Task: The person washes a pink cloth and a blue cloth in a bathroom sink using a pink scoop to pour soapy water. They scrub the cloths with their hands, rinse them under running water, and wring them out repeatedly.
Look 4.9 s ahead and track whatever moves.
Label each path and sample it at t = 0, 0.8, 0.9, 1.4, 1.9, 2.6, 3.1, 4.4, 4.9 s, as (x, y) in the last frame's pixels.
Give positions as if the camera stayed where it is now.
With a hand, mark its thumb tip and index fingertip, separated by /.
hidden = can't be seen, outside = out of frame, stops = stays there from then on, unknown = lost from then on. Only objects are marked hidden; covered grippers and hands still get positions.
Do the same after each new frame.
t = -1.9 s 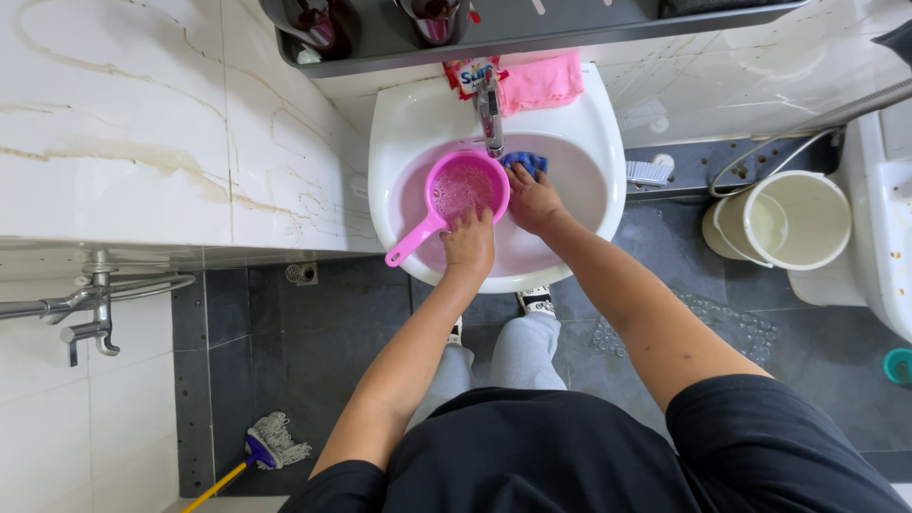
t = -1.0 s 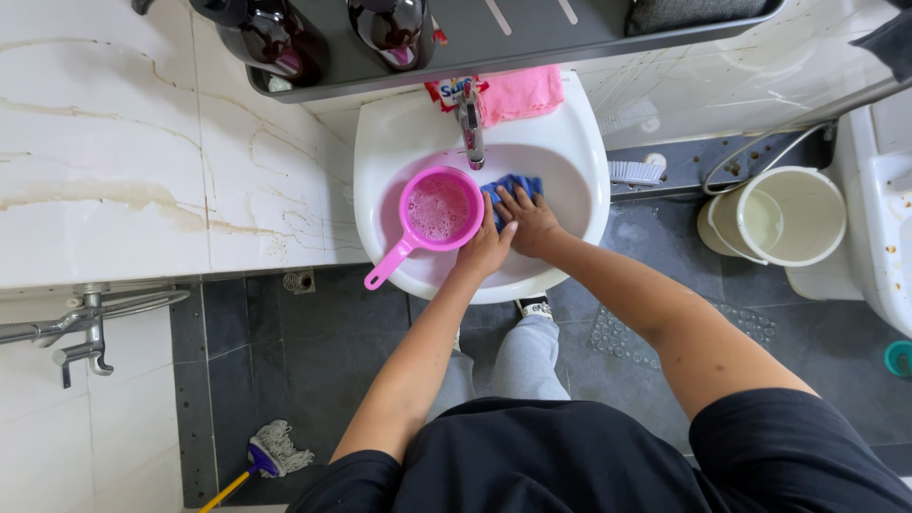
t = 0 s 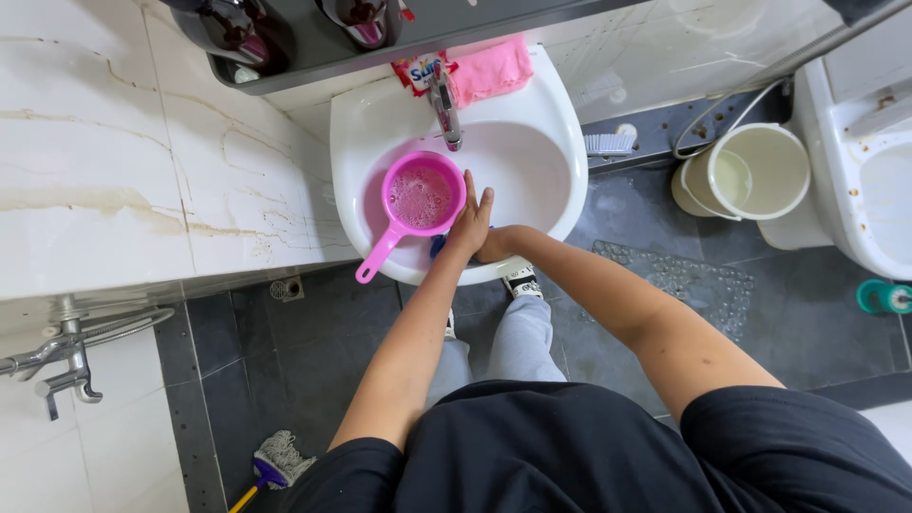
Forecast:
pink plastic scoop: (422, 195) (431, 210) (430, 212) (413, 205) (435, 204) (430, 188) stops
blue striped cloth: (439, 245) (510, 229) (492, 247) (506, 248) (493, 182) (444, 192) (456, 217) (457, 175) (441, 180)
left hand: (492, 193)/(464, 170) (491, 198)/(500, 202) (483, 197)/(492, 203) (442, 235)/(444, 229) (460, 234)/(467, 220) (426, 180)/(442, 183) (437, 169)/(448, 174) (448, 160)/(459, 166) (433, 162)/(448, 167)
right hand: (474, 255)/(463, 246) (516, 236)/(506, 220) (506, 259)/(486, 247) (523, 243)/(507, 238) (505, 181)/(502, 182) (441, 211)/(440, 195) (442, 198)/(444, 191) (450, 202)/(448, 191) (433, 166)/(426, 165)

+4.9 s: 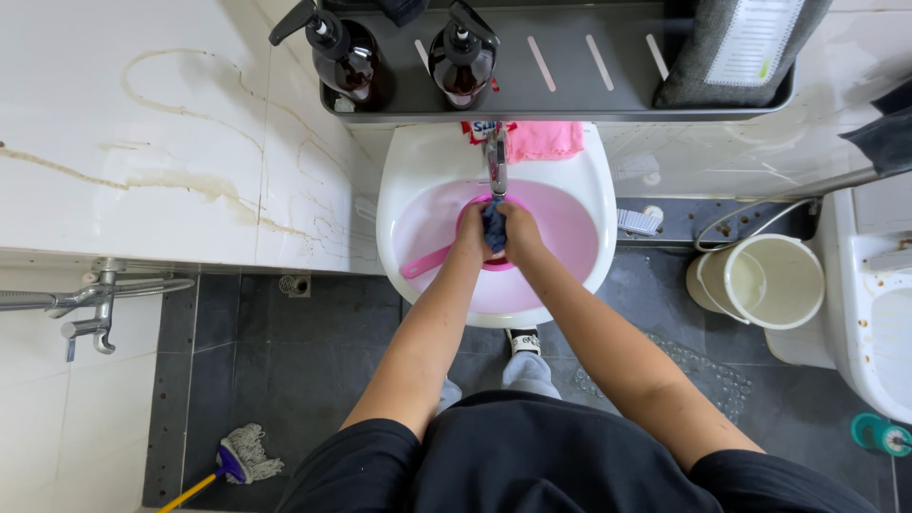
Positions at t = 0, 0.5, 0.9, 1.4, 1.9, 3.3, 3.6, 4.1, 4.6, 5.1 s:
left hand: (489, 207)/(502, 214) (491, 204)/(493, 211) (484, 207)/(494, 210) (487, 214)/(488, 224) (488, 196)/(502, 203) (456, 195)/(484, 208) (479, 199)/(486, 217) (482, 212)/(495, 217) (484, 192)/(480, 192) (484, 191)/(489, 187)
right hand: (490, 211)/(483, 208) (500, 209)/(492, 213) (496, 207)/(494, 213) (474, 251)/(469, 244) (499, 206)/(488, 203) (477, 212)/(492, 210) (469, 259)/(471, 238) (484, 238)/(482, 232) (477, 227)/(491, 211) (473, 236)/(473, 224)

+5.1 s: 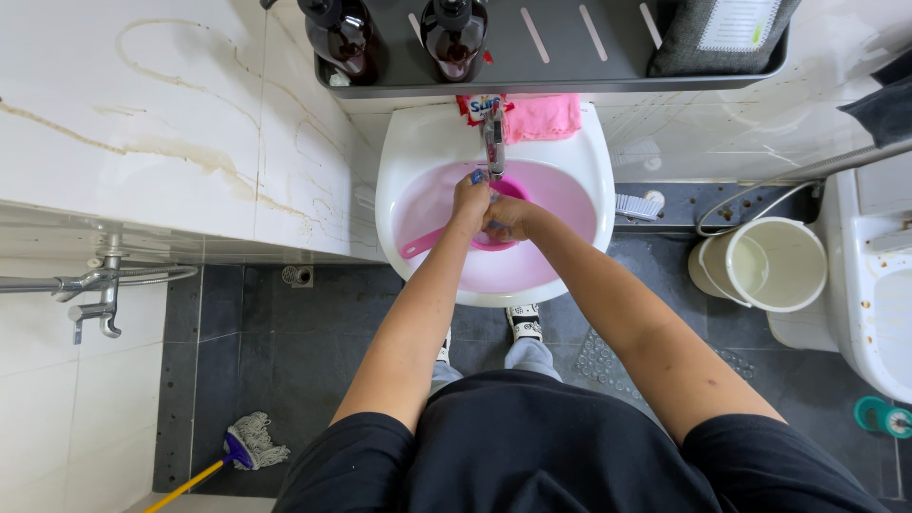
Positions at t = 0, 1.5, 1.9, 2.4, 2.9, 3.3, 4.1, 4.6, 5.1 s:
blue striped cloth: (487, 200) (483, 201) (491, 197) (506, 195) (501, 186) (495, 166) (500, 170) (502, 162) (475, 168)
left hand: (487, 179)/(493, 175) (473, 171)/(480, 181) (478, 160)/(490, 150) (483, 174)/(488, 170) (487, 144)/(501, 132) (464, 117)/(477, 103) (435, 120)/(445, 111) (426, 111)/(436, 101) (426, 114)/(438, 105)
right hand: (477, 223)/(477, 211) (482, 227)/(496, 208) (496, 199)/(491, 183) (541, 160)/(540, 166) (515, 179)/(513, 171) (539, 183)/(545, 178) (566, 166)/(569, 151) (575, 152)/(585, 147) (582, 161)/(576, 165)

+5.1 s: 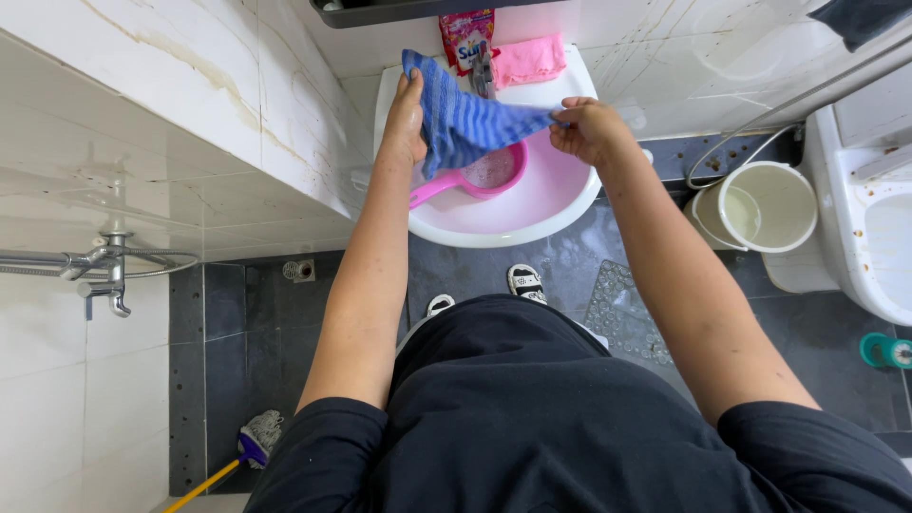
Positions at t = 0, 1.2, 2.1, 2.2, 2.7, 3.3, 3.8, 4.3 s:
blue striped cloth: (465, 120) (553, 127) (524, 118) (519, 119) (502, 116) (529, 130) (582, 127) (574, 103)
left hand: (413, 67)/(423, 62) (441, 119)/(438, 119) (459, 108)/(453, 111) (458, 107)/(455, 108) (497, 96)/(500, 90) (574, 167)/(558, 135) (562, 153)/(558, 157) (604, 140)/(575, 128)
right hand: (568, 101)/(562, 109) (608, 88)/(606, 86) (608, 64)/(603, 72) (602, 70)/(599, 81) (537, 108)/(517, 100) (558, 112)/(536, 121) (565, 139)/(573, 117) (567, 137)/(575, 98)

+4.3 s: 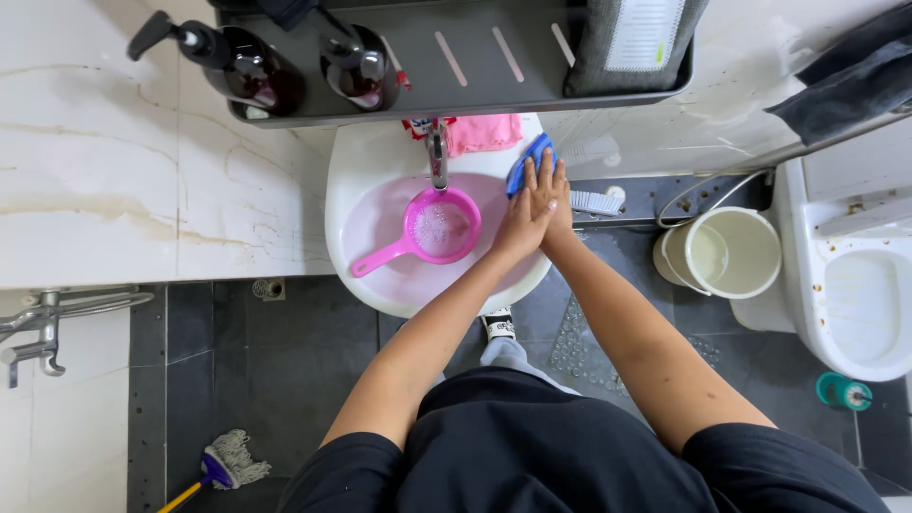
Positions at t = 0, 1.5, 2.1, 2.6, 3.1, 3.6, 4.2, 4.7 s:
blue striped cloth: (529, 162) (534, 167) (533, 177) (545, 235) (530, 228) (530, 231) (529, 235) (525, 218)
left hand: (556, 205)/(530, 186) (570, 210)/(531, 182) (560, 221)/(528, 198) (546, 300)/(516, 248) (500, 301)/(503, 258) (501, 306)/(498, 261) (499, 298)/(488, 247) (494, 299)/(484, 247)
right hand: (524, 194)/(531, 157) (523, 202)/(525, 184) (519, 206)/(529, 167) (516, 265)/(525, 247) (509, 260)/(513, 253) (503, 257)/(512, 258) (503, 260)/(511, 258) (507, 258)/(515, 247)

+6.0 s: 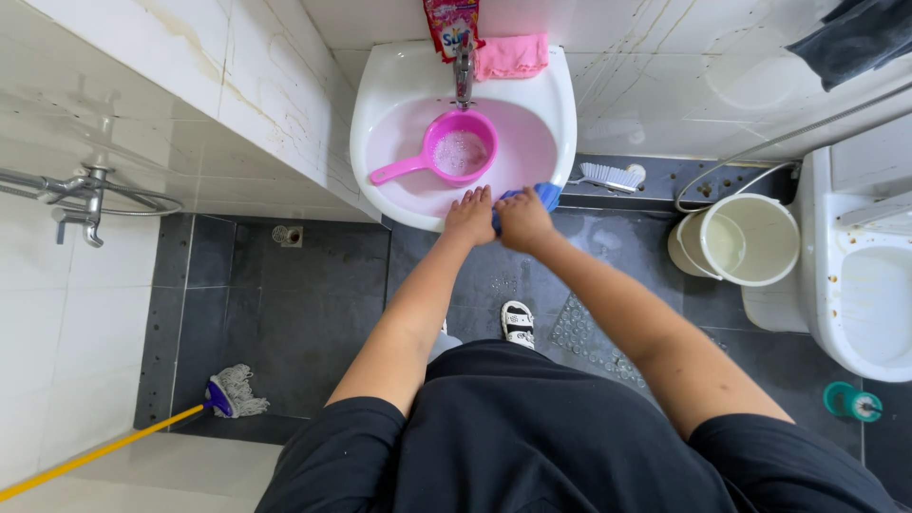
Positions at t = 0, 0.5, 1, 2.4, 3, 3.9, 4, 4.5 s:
blue striped cloth: (533, 200) (538, 202) (560, 173) (547, 173) (497, 219) (534, 209) (548, 197) (557, 123)
left hand: (494, 234)/(484, 185) (493, 243)/(482, 195) (528, 224)/(523, 177) (509, 223)/(510, 204) (436, 228)/(440, 214) (488, 235)/(477, 220) (507, 228)/(498, 216) (576, 172)/(542, 143)
right hand: (508, 240)/(508, 210) (521, 225)/(516, 210) (559, 195)/(545, 186) (531, 202)/(526, 194) (459, 232)/(458, 219) (495, 234)/(497, 224) (519, 226)/(518, 218) (566, 159)/(548, 137)

